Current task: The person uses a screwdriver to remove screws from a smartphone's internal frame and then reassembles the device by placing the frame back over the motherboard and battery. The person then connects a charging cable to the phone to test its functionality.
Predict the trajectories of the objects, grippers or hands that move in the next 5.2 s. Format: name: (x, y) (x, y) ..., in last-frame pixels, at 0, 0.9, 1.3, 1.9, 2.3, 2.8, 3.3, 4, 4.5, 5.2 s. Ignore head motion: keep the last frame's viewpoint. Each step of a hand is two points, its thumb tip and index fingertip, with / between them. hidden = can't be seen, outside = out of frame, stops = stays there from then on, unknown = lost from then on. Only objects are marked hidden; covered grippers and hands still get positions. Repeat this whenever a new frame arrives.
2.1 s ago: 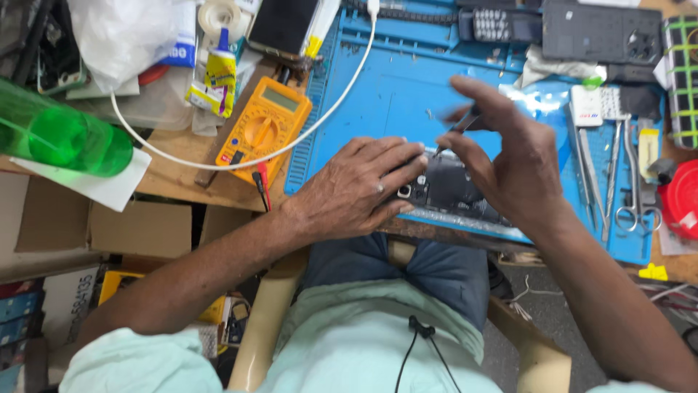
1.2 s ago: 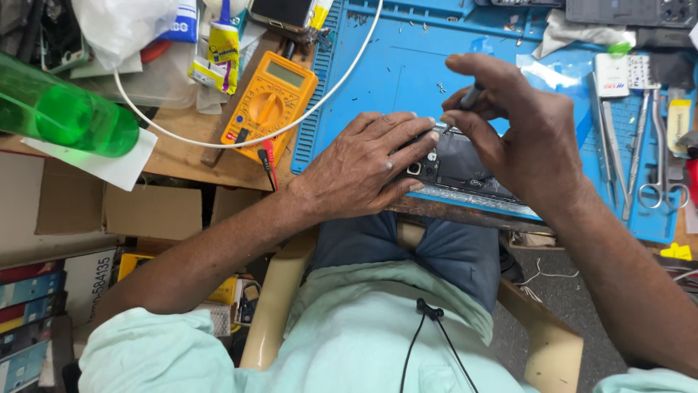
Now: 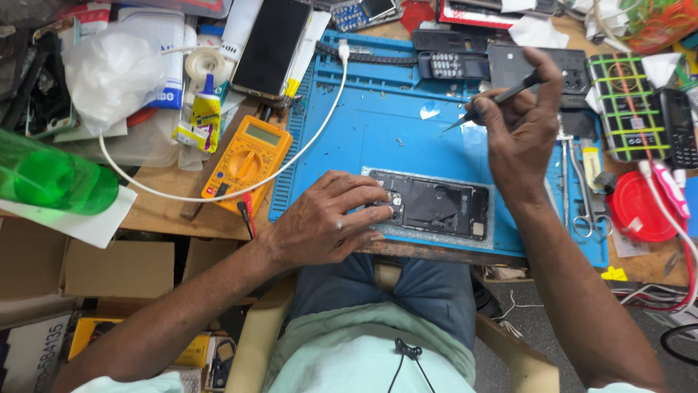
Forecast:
precision screwdriver: (496, 102) (453, 181) (448, 184) (449, 187) (450, 191) (413, 212) (413, 207) (433, 207) (424, 210) (417, 203)
left hand: (372, 238)/(390, 212) (368, 239)/(385, 221) (369, 241)/(387, 220) (370, 240)/(386, 221) (373, 238)/(388, 217) (378, 227)/(400, 196) (379, 226)/(397, 198) (362, 221)/(389, 214) (375, 228)/(398, 190) (370, 222)/(396, 202)
right hand: (480, 100)/(525, 59) (436, 183)/(476, 146) (433, 186)/(472, 149) (437, 187)/(476, 153) (434, 193)/(474, 157) (408, 224)/(398, 189) (409, 218)/(399, 184) (427, 216)/(441, 174) (408, 220)/(419, 184) (401, 215)/(403, 175)

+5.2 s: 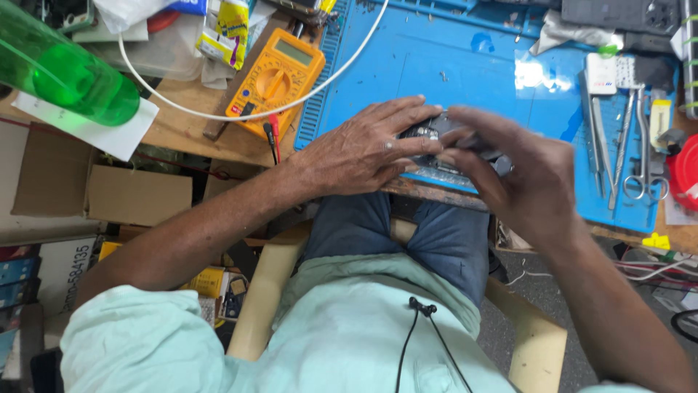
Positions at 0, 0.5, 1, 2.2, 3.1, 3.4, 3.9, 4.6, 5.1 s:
precision screwdriver: (471, 143) (474, 135) (466, 140) (526, 49) (497, 69) (500, 67) (500, 67) (459, 70) (455, 68)
left hand: (406, 167)/(439, 146) (405, 166)/(430, 147) (407, 165)/(433, 146) (415, 174)/(426, 108) (414, 178)/(422, 103) (413, 177)/(423, 101) (414, 176)/(423, 100) (412, 176)/(420, 91) (409, 172)/(417, 89)
right hand: (448, 157)/(462, 108) (444, 151)/(459, 98) (456, 159)/(467, 109) (510, 50)/outside (479, 65)/(530, 11) (483, 61)/(537, 8) (482, 64)/(535, 11) (435, 84)/(451, 20) (435, 81)/(447, 22)

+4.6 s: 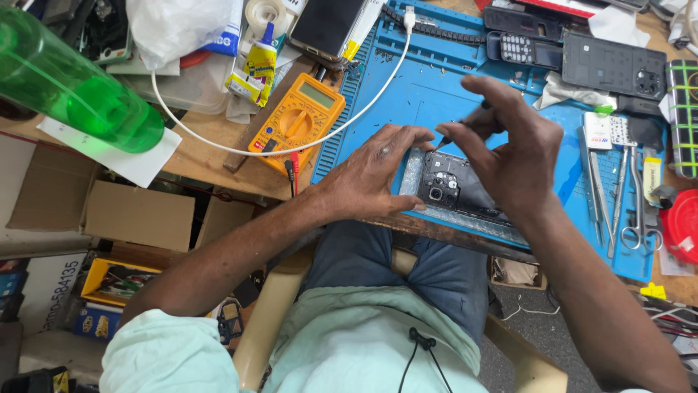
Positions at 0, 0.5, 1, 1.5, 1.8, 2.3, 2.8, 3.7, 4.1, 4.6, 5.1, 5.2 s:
precision screwdriver: (467, 122) (462, 120) (450, 124) (456, 118) (537, 92) (502, 99) (517, 107) (481, 160) (478, 168) (440, 187) (445, 191) (448, 175)
left hand: (418, 211)/(428, 136) (415, 207)/(426, 134) (416, 206)/(426, 132) (416, 206)/(425, 133) (409, 205)/(421, 139) (411, 207)/(424, 139) (412, 209)/(427, 139) (406, 208)/(423, 145) (405, 208)/(425, 145) (407, 206)/(430, 158) stops
right hand: (444, 132)/(462, 82) (444, 130)/(457, 83) (441, 127)/(450, 76) (443, 132)/(447, 83) (503, 92)/(566, 40) (489, 101)/(533, 59) (502, 108)/(561, 61) (472, 163)/(509, 123) (462, 177)/(495, 135) (429, 198)/(429, 165) (439, 190)/(427, 163) (433, 188)/(427, 156)

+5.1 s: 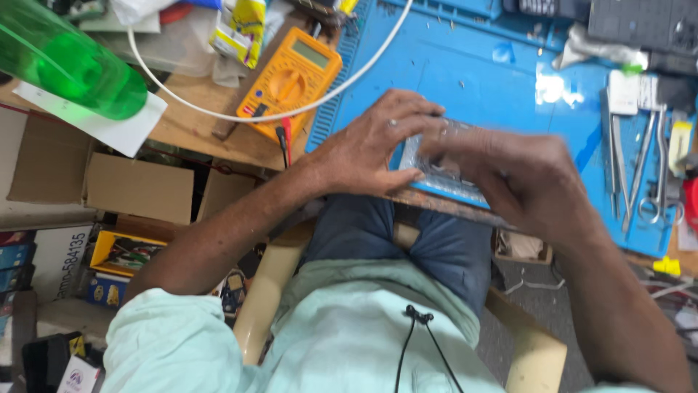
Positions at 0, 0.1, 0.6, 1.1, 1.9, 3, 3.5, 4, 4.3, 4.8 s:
precision screwdriver: (453, 160) (456, 142) hidden hidden (525, 58) (548, 86) (546, 94) (542, 127) stops
left hand: (414, 176)/(440, 121) (411, 176)/(439, 121) (412, 178)/(436, 122) (416, 174)/(445, 120) (410, 176)/(441, 123) (413, 174)/(441, 129) (418, 177)/(441, 117) (417, 175)/(446, 134) stops
right hand: (446, 160)/(433, 128) (439, 157)/(434, 120) (429, 160)/(430, 115) (456, 158)/(461, 116) (514, 61)/(565, 6) (538, 74)/(591, 38) (534, 88)/(587, 51) (541, 115)/(593, 83) (534, 119)/(586, 87) (530, 122)/(585, 89)

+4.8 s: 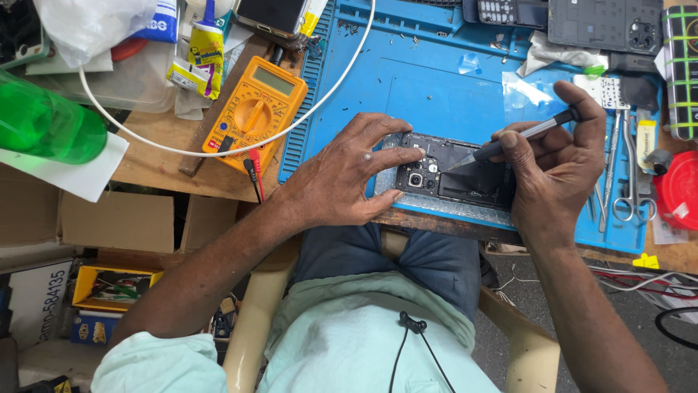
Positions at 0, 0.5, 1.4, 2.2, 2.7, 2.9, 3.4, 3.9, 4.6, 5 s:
precision screwdriver: (513, 141) (489, 167) (504, 164) (496, 164) (479, 174) (482, 166) (483, 168) (492, 164) (541, 96) (492, 81)
left hand: (393, 197)/(419, 153) (394, 196)/(418, 152) (400, 199)/(419, 138) (399, 199)/(431, 162) (400, 204)/(418, 134) (401, 205)/(417, 132) (401, 203)/(415, 128) (397, 203)/(413, 129) (398, 208)/(413, 134) (400, 211)/(412, 129)
right hand: (504, 136)/(555, 100) (479, 175)/(514, 136) (489, 168)/(540, 135) (480, 171)/(523, 134) (465, 167)/(474, 126) (473, 163)/(490, 119) (476, 177)/(489, 134) (466, 181)/(492, 130) (513, 102)/(597, 41) (481, 86)/(529, 34)

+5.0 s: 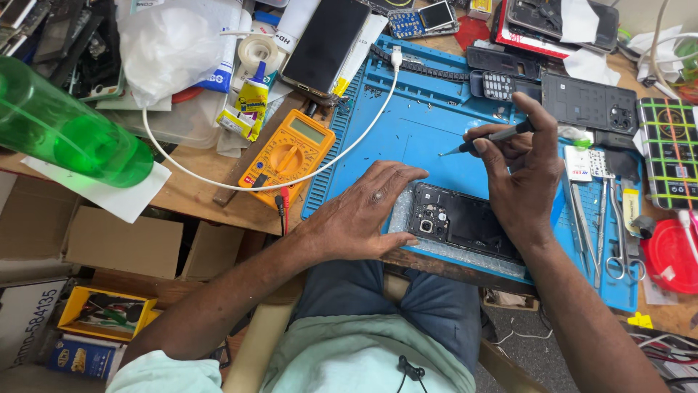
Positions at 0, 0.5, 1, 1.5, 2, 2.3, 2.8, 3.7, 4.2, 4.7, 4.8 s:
precision screwdriver: (491, 138) (503, 148) (492, 168) (492, 168) (482, 160) (481, 162) (482, 167) (445, 183) (456, 181) (447, 178) (448, 176)
right hand: (481, 140)/(521, 104) (492, 148)/(538, 113) (479, 167)/(521, 133) (477, 165)/(523, 130) (466, 155)/(503, 127) (464, 156)/(501, 127) (465, 169)/(506, 137) (438, 186)/(444, 146) stops

